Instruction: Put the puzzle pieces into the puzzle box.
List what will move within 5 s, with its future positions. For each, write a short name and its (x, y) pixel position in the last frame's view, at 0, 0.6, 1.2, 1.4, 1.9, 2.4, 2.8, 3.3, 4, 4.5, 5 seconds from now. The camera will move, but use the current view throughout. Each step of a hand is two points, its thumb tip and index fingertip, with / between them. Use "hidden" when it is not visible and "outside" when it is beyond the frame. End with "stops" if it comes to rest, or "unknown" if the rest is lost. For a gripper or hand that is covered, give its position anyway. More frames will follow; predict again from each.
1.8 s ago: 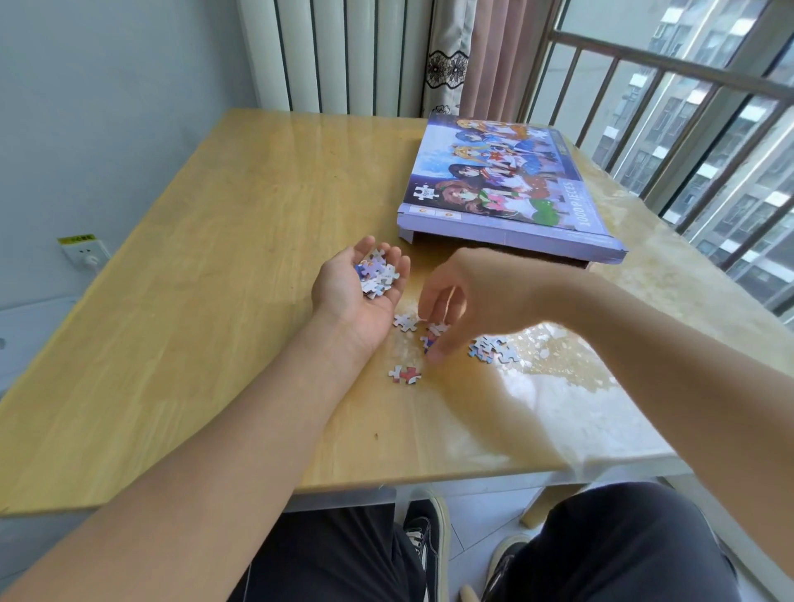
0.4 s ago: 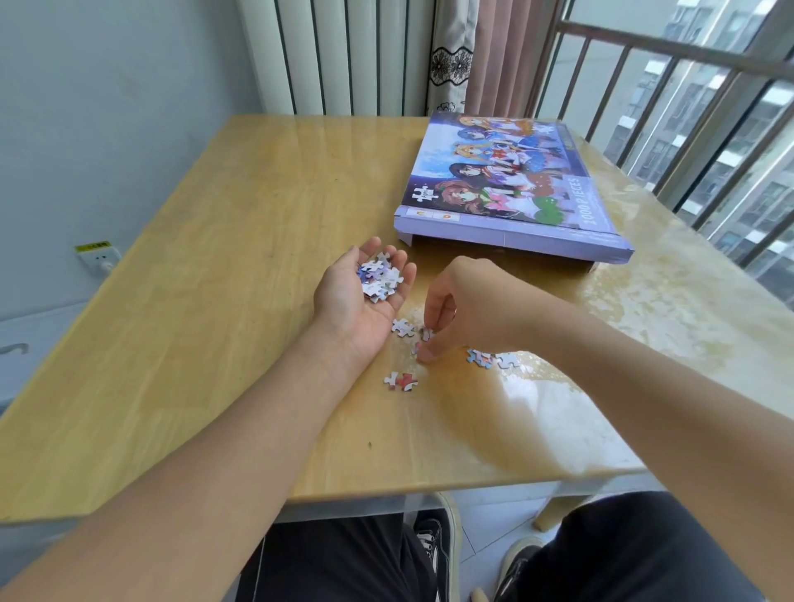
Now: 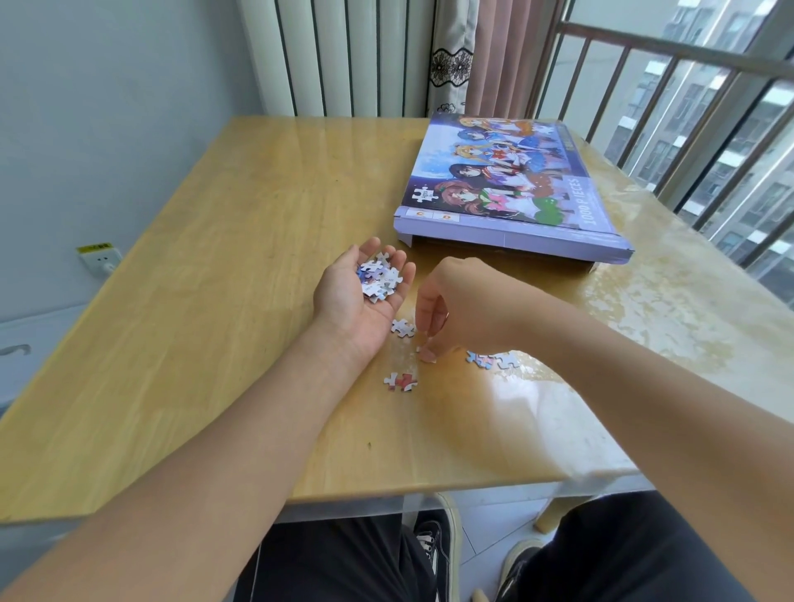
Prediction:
handful of puzzle pieces: (380, 278) (381, 277) (382, 278) (369, 273) (368, 276) (369, 275) (378, 277) (380, 278) (385, 280) (406, 283) (408, 284)
white puzzle piece: (403, 328) (403, 328) (403, 328) (403, 328) (402, 267) hidden hidden hidden hidden hidden hidden
white puzzle piece: (429, 335) (429, 335) (429, 335) (430, 324) (432, 298) (434, 276) (438, 300) (430, 307) hidden hidden hidden
left hand: (363, 249)/(386, 243) (363, 247)/(388, 243) (365, 249)/(391, 243) (366, 250)/(374, 241) (358, 250)/(371, 241) (363, 253)/(374, 243) (366, 250)/(384, 242) (365, 250)/(386, 242) (371, 253)/(394, 247) (392, 250)/(423, 246) (394, 250)/(424, 248)
right hand: (417, 359)/(421, 331) (423, 373)/(415, 339) (388, 253)/(390, 227) (418, 298)/(423, 280) (409, 273)/(416, 268) (437, 280)/(453, 287) (443, 301)/(432, 297) (437, 318)/(429, 301) (422, 267)/(432, 247) (477, 375)/(468, 343) (481, 354)/(475, 328)

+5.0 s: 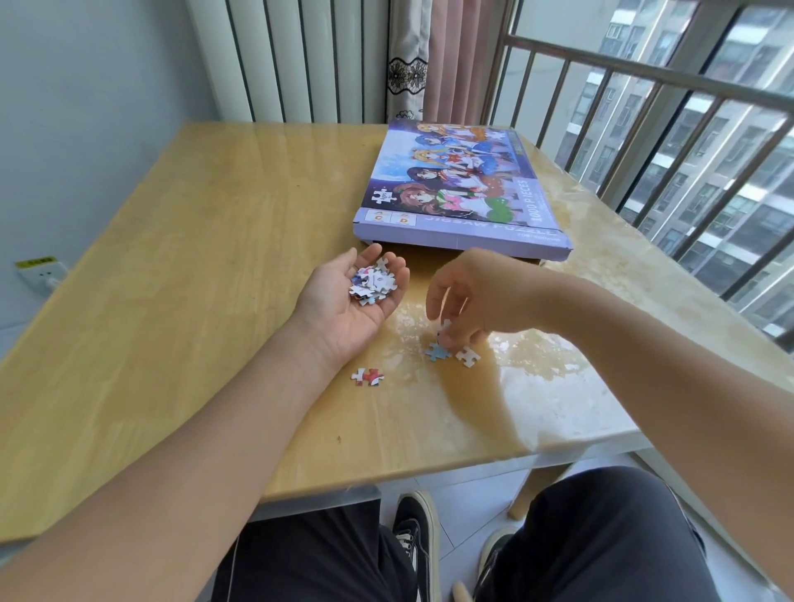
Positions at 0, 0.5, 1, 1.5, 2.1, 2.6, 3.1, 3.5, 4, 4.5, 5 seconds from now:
light blue puzzle piece: (437, 353) (437, 353) (437, 353) (437, 353) (437, 353) (437, 353) (440, 349) (441, 387) (439, 392) (432, 374) (415, 357)
purple puzzle piece: hidden (447, 340) (447, 340) (447, 340) (447, 340) (447, 340) (443, 339) (429, 287) hidden hidden hidden
right hand: (443, 345)/(437, 321) (474, 379)/(460, 343) (467, 377)/(460, 352) (467, 375)/(455, 357) (472, 364)/(467, 362) (421, 289)/(428, 265) (438, 356)/(436, 338) (440, 283)/(425, 277) (443, 420)/(431, 380) (435, 394)/(423, 368) (416, 371)/(408, 353)

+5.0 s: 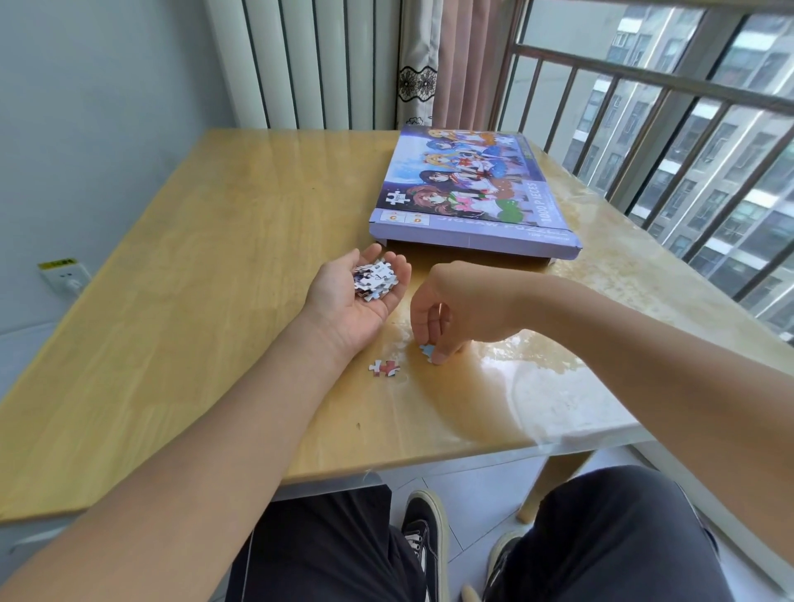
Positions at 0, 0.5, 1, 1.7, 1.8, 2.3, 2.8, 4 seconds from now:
purple jigsaw puzzle box: (470, 187) (470, 187) (470, 187) (470, 187) (470, 187) (465, 177) (468, 146) (473, 171)
handful of puzzle pieces: (375, 279) (376, 281) (354, 274) (363, 277) (376, 282) (409, 259) hidden hidden
light blue puzzle piece: (428, 351) (406, 302) hidden hidden hidden hidden hidden hidden
left hand: (363, 250)/(388, 248) (364, 251)/(389, 249) (339, 252)/(358, 242) (346, 251)/(371, 246) (357, 253)/(385, 251) (406, 244)/(423, 237) (402, 146)/(429, 124) (409, 217)/(399, 178)
right hand: (430, 364)/(423, 345) (419, 316)/(415, 296) (368, 383)/(377, 358) (385, 295)/(396, 283) (383, 260)/(396, 250) (520, 199)/(504, 203) (533, 128)/(515, 144) (530, 166)/(504, 176)

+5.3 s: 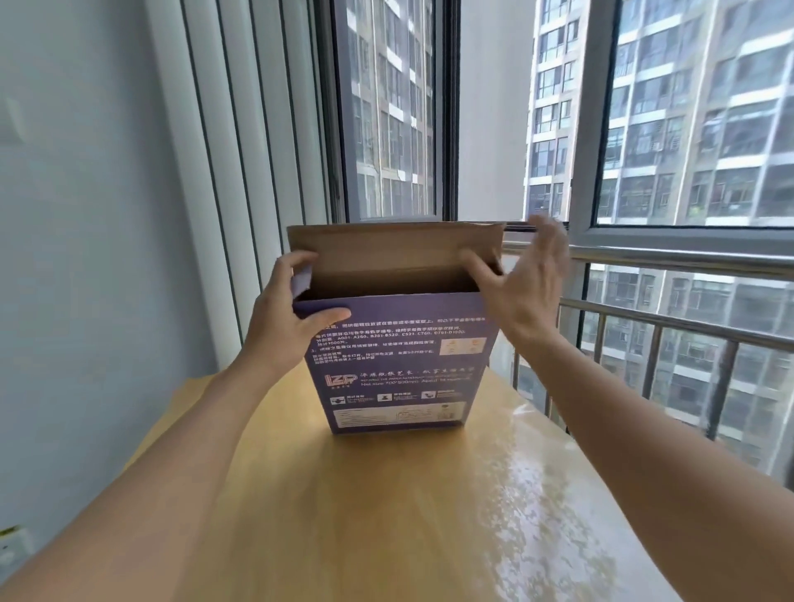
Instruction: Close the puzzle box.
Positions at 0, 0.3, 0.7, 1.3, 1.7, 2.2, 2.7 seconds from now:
purple jigsaw puzzle box: (397, 341) (395, 338) (401, 356) (402, 361) (402, 363) (388, 347) (387, 427)
left hand: (347, 307)/(315, 261) (299, 242)/(303, 228) (308, 235)/(309, 225) (306, 239)/(312, 241) (310, 249)/(317, 251) (306, 293)/(310, 285) (328, 492)/(331, 454)
right hand: (465, 254)/(512, 222) (498, 210)/(468, 228) (490, 219)/(485, 216) (485, 235)/(481, 235) (487, 238)/(483, 248) (479, 292)/(468, 282) (472, 471)/(460, 429)

